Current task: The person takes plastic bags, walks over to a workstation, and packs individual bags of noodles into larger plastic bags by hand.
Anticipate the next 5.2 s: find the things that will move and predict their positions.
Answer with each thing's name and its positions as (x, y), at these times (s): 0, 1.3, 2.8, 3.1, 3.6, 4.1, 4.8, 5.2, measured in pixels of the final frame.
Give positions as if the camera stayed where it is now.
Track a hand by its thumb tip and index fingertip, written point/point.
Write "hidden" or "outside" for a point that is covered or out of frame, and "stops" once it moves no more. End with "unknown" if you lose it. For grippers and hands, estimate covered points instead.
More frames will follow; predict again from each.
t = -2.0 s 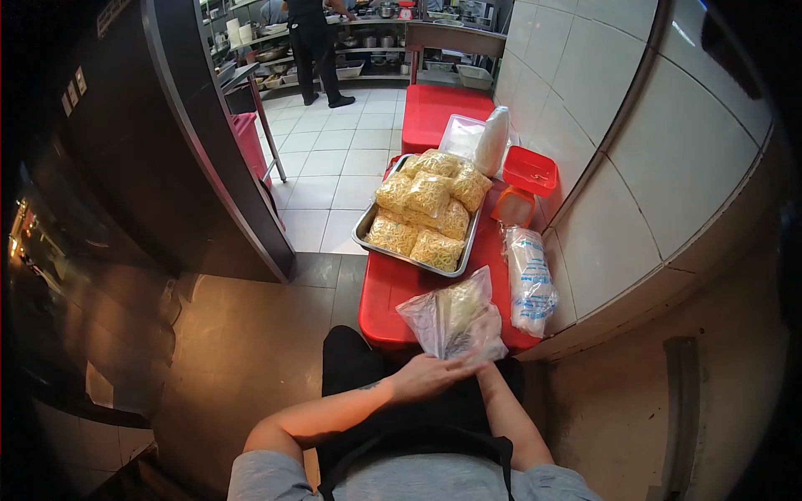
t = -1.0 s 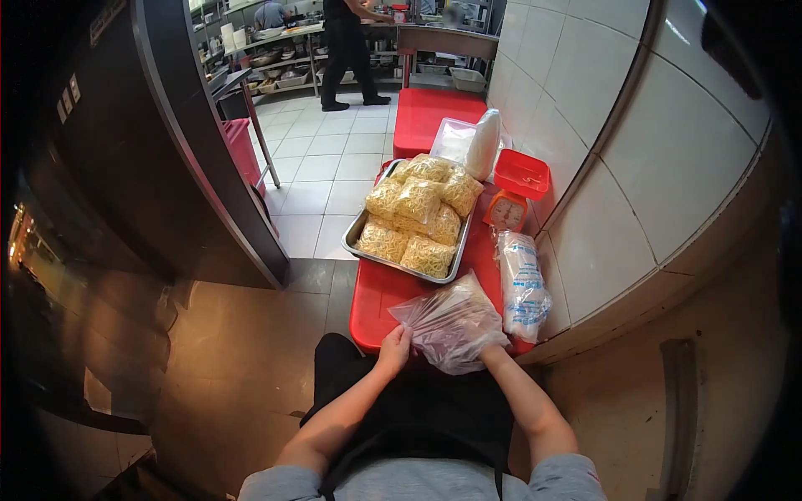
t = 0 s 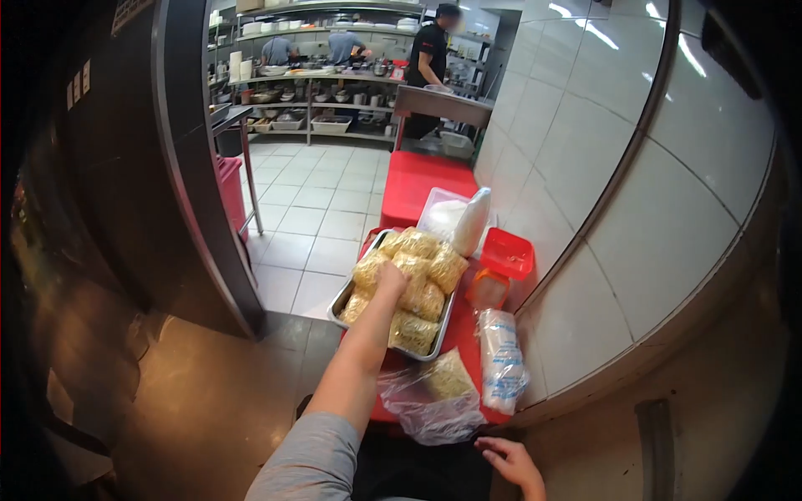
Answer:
large clear plastic bag: (435, 398) (424, 398) (429, 399) (425, 398) (429, 400) (442, 402) (443, 400) (461, 414)
small bag of yellow noodles: (409, 273) (441, 428) (404, 383) (404, 383) (404, 383) (404, 383) (404, 383) (424, 404)
small bag of yellow noodles: (414, 332) (414, 332) (414, 332) (400, 327) (441, 323) (450, 417) (449, 402) (449, 404)
left hand: (411, 275)/(394, 264) (420, 429)/(434, 411) (404, 429)/(427, 403) (404, 430)/(427, 404) (404, 433)/(428, 403) (435, 438)/(468, 416) (458, 457)/(495, 437) (422, 390)/(421, 370)
right hand: (484, 453)/(481, 441) (448, 420)/(451, 406) (419, 337)/(428, 319) (402, 348)/(418, 321) (451, 329)/(447, 310) (466, 412)/(447, 409) (440, 417)/(452, 397) (440, 421)/(452, 393)

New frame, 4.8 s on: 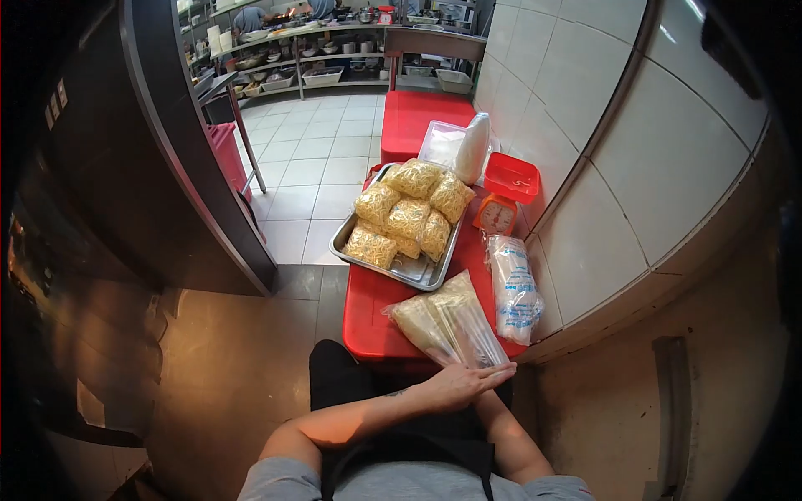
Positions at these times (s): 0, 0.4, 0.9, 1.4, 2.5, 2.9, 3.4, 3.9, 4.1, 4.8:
large clear plastic bag: (451, 326) (470, 339) (459, 332) (467, 342) (476, 363) (476, 363) (476, 363) (476, 363) (476, 363) (451, 339)
small bag of yellow noodles: (417, 321) (436, 336) (432, 349) (432, 337) (419, 386) (416, 364) (419, 377) (414, 350) (411, 337) (411, 337)
small bag of yellow noodles: (461, 331) (460, 333) (438, 323) (488, 367) (432, 355) (424, 334) (429, 334) (422, 303) (450, 314) (505, 376)
left hand: (472, 390)/(509, 367) (431, 318)/(428, 295) (413, 309)/(416, 312) (439, 348)/(442, 326) (418, 300)/(425, 300) (399, 289)/(409, 301) (408, 294)/(435, 300) (400, 301)/(412, 297) (443, 327)/(449, 319) (488, 377)/(506, 352)
right hand: (452, 348)/(463, 326) (451, 350)/(463, 320) (437, 341)/(447, 312) (504, 370)/(493, 356) (423, 393)/(427, 339) (435, 347)/(445, 314) (418, 370)/(427, 312) (406, 374)/(445, 319) (430, 355)/(475, 295) (494, 384)/(498, 361)

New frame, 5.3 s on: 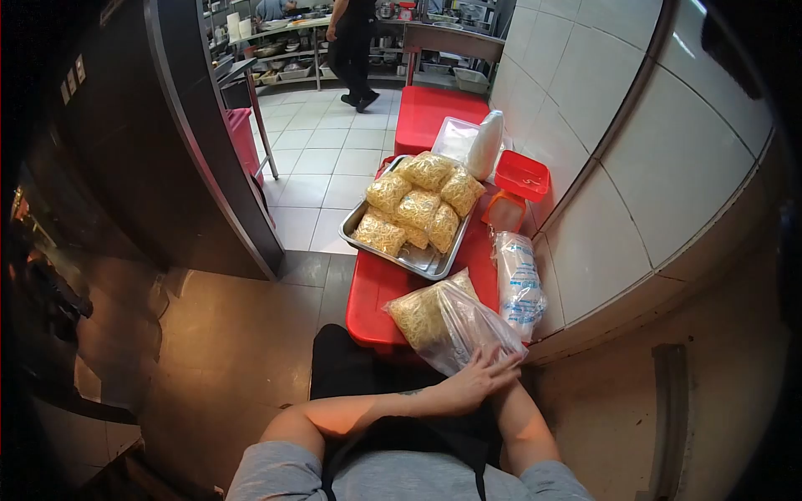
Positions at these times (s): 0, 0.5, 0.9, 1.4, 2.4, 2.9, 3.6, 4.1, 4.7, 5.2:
small bag of yellow noodles: (465, 331) (438, 310) (440, 308) (438, 305) stops
small bag of yellow noodles: (387, 192) (387, 192) (387, 192) (387, 192) (387, 192) (387, 192) (394, 183) (415, 178) (446, 298) (435, 304)
left hand: (483, 386)/(513, 367) (422, 314)/(416, 293) (429, 326)/(432, 298) (431, 332)/(436, 304) (456, 327)/(461, 300) (459, 383)/(466, 381) (395, 177)/(376, 188) (411, 199)/(398, 182) (433, 329)/(438, 308) (415, 298)/(417, 292)
right hand: (463, 327)/(463, 314) (444, 316)/(444, 307) (439, 323)/(445, 301) (443, 331)/(439, 311) (484, 321)/(484, 311) (526, 358)/(519, 362) (545, 369)/(543, 363) (485, 287)/(484, 275) (442, 326)/(456, 311) (442, 293)/(448, 298)

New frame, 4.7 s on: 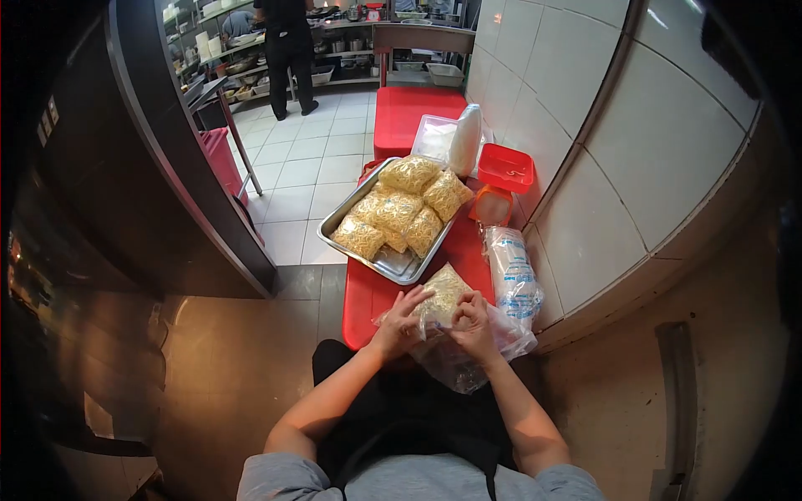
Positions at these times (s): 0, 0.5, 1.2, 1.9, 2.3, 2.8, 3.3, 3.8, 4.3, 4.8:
large clear plastic bag: (466, 341) (466, 341) (466, 341) (466, 341) (454, 330) (452, 331) (445, 322) (453, 327) (475, 294) (470, 309)
small bag of yellow noodles: (449, 281) (449, 281) (449, 281) (449, 281) (449, 281) (449, 281) (449, 281) (458, 300) (494, 272) (489, 277)
small bag of yellow noodles: (406, 326) (406, 326) (406, 326) (406, 326) (406, 326) (406, 326) (406, 326) (413, 328) (447, 275) (438, 277)
small bag of yellow noodles: (431, 306) (431, 306) (431, 306) (431, 306) (431, 306) (431, 306) (431, 306) (436, 311) (470, 270) (464, 279)
small bag of yellow noodles: (440, 304) (429, 310) (406, 336) (532, 367) (524, 377) (450, 340) (430, 322) (441, 331) (460, 300) (448, 321)
left hand: (430, 336)/(432, 315) (408, 306)/(410, 299) (376, 307)/(409, 327) (519, 377)/(519, 345) (479, 372)/(492, 344) (485, 389)/(514, 357) (460, 367)/(468, 342) (511, 350)/(514, 349) (487, 339)/(489, 333) (468, 371)/(477, 360)
right hand: (439, 332)/(451, 316) (435, 298)/(442, 302) (415, 356)/(410, 335) (545, 379)/(553, 355) (519, 391)/(544, 374) (442, 355)/(447, 340) (437, 336)/(443, 320) (468, 363)/(465, 354) (470, 312)/(461, 305) (458, 337)/(454, 328)

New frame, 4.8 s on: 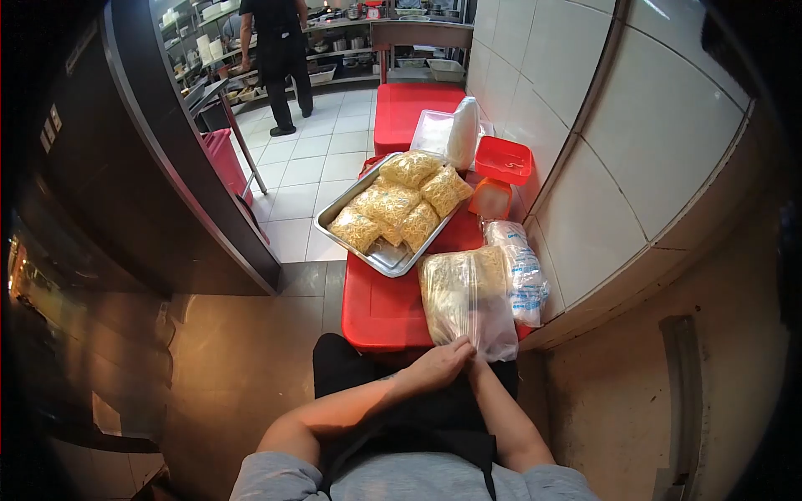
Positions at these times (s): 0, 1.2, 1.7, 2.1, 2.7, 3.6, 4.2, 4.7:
small bag of yellow noodles: (446, 314) (430, 312) stops
small bag of yellow noodles: (392, 204) (392, 204) (396, 202) (418, 214) (443, 298) (413, 313) (407, 343) (483, 390)
left hand: (463, 364)/(472, 354) (442, 281)/(446, 255) (401, 210)/(385, 207) (418, 229)/(401, 211) (396, 229)/(396, 243) (405, 282)/(432, 284) (417, 299)/(415, 294) (445, 358)/(457, 337)
right hand: (457, 330)/(453, 322) (456, 373)/(456, 354) (493, 364)/(492, 341) (450, 263)/(456, 244) (464, 296)/(456, 277) (420, 316)/(424, 295) (422, 329)/(414, 316) (488, 394)/(514, 350)

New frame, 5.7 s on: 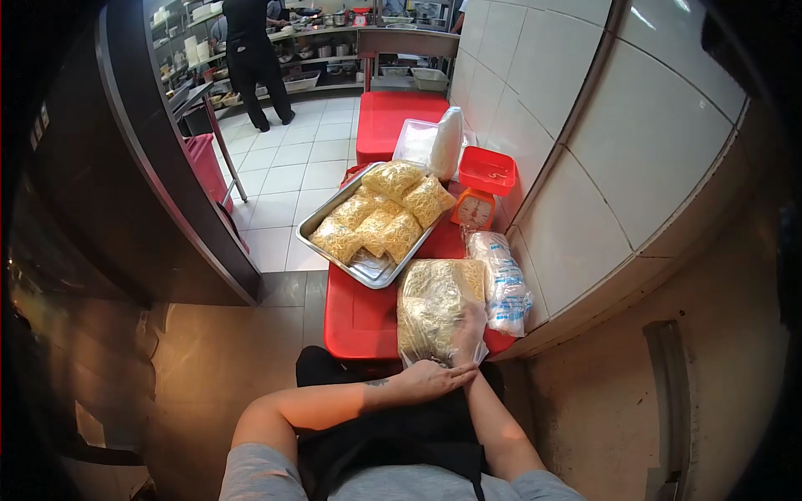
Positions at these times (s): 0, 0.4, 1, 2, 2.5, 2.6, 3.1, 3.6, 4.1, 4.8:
small bag of yellow noodles: (400, 235) (400, 235) (400, 235) (384, 228) (405, 350) (401, 361) (501, 401) (443, 364) (457, 346) (462, 331)
left hand: (447, 377)/(474, 366) (449, 379)/(480, 369) (413, 328)/(436, 307) (386, 237)/(371, 223) (391, 308)/(422, 317) (385, 317)/(412, 320) (447, 402)/(455, 393) (441, 349)/(473, 340) (437, 393)/(452, 381) (458, 349)/(468, 341)
right hand: (448, 316)/(470, 298) (444, 318)/(470, 299) (465, 400)/(479, 374) (442, 341)/(448, 313) (401, 365)/(414, 330) (408, 371)/(413, 334) (524, 396)/(516, 368) (448, 346)/(449, 326) (467, 338)/(490, 317) (460, 347)/(485, 311)

